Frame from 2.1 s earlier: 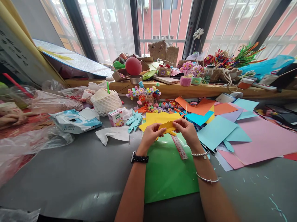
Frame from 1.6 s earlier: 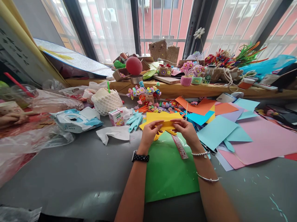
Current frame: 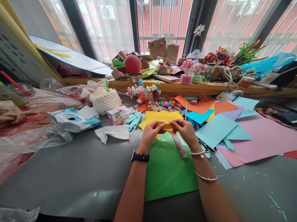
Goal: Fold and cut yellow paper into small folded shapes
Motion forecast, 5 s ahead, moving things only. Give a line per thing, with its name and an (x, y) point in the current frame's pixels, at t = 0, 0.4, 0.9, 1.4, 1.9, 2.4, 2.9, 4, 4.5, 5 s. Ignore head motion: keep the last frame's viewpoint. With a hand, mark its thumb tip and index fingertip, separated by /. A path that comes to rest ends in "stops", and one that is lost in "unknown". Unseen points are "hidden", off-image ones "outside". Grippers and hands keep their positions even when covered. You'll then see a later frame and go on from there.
left hand: (165, 125)/(165, 123) (165, 125)/(164, 125) (165, 125)/(164, 125) (164, 124)/(163, 124) (163, 124)/(162, 123) (163, 124)/(163, 123) (163, 123)/(158, 118) (165, 125)/(154, 117) stops
right hand: (171, 123)/(170, 125) (170, 124)/(169, 125) (169, 124)/(169, 125) (169, 124)/(170, 125) (171, 123)/(169, 123) (170, 122)/(169, 125) (170, 122)/(169, 126) (166, 127)/(166, 131) (165, 128)/(166, 132) (164, 130)/(164, 134)

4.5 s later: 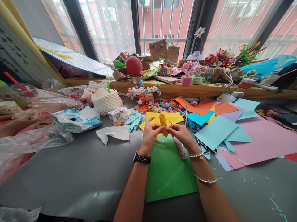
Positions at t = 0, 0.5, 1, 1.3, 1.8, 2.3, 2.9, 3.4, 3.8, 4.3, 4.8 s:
small folded yellow paper piece: (164, 124) (163, 124) (167, 131) (168, 131) (169, 132) (167, 126) (166, 128) stops
left hand: (165, 126)/(155, 118) (165, 127)/(155, 120) (170, 131)/(162, 123) (172, 131)/(165, 124) (173, 132)/(168, 126) (168, 128)/(163, 125) (163, 128)/(164, 126) (166, 128)/(164, 128) (166, 129)/(165, 126) (164, 126)/(162, 125) (161, 129)/(163, 126)
right hand: (166, 129)/(166, 133) (165, 131)/(165, 135) (168, 127)/(168, 129) (171, 124)/(171, 128) (172, 122)/(173, 127) (171, 126)/(172, 126) (174, 130)/(168, 126) (170, 129)/(167, 127) (170, 127)/(168, 127) (171, 127)/(170, 125) (173, 128)/(170, 126)

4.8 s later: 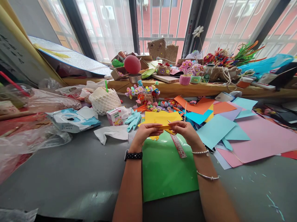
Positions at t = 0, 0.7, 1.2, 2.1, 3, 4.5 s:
small folded yellow paper piece: (165, 128) (164, 128) (164, 126) (164, 127) (164, 125) (164, 120)
right hand: (172, 127)/(169, 125) (173, 128)/(169, 126) (173, 127)/(170, 124) (170, 127)/(167, 125) (168, 126)/(167, 129) (180, 118)/(180, 118)

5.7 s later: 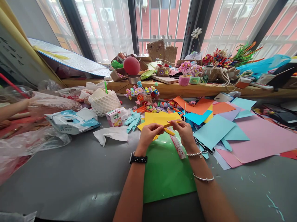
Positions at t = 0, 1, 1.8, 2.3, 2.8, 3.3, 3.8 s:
left hand: (165, 127)/(164, 128) (164, 128)/(164, 127) (156, 132)/(154, 133) (153, 128)/(149, 125) (157, 126)/(156, 124) (151, 128)/(145, 122) (146, 127)/(140, 122)
right hand: (172, 122)/(169, 123) (167, 128)/(167, 129) (167, 130)/(168, 132) (169, 131)/(167, 128) (171, 125)/(172, 121) (155, 137)/(156, 132) (165, 131)/(161, 128)

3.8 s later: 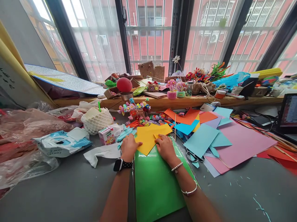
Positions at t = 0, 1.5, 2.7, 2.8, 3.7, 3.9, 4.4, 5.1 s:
yellow paper sheet with diagonal crease: (152, 136) (161, 129) (151, 135) (151, 135) (159, 142) (159, 142) (159, 142) (157, 142)
left hand: (140, 142)/(134, 137) (150, 136)/(151, 132) (146, 132)/(149, 129) (146, 132)/(148, 129) (154, 138)/(155, 137) (152, 137)/(152, 137) (152, 137)/(151, 137) (149, 136)/(148, 136)
right hand: (157, 144)/(155, 142) (170, 129)/(173, 123) (151, 147)/(149, 132) (152, 148)/(154, 128) (164, 134)/(163, 135) (164, 134)/(163, 135) (164, 134)/(164, 135) (164, 135)/(166, 137)

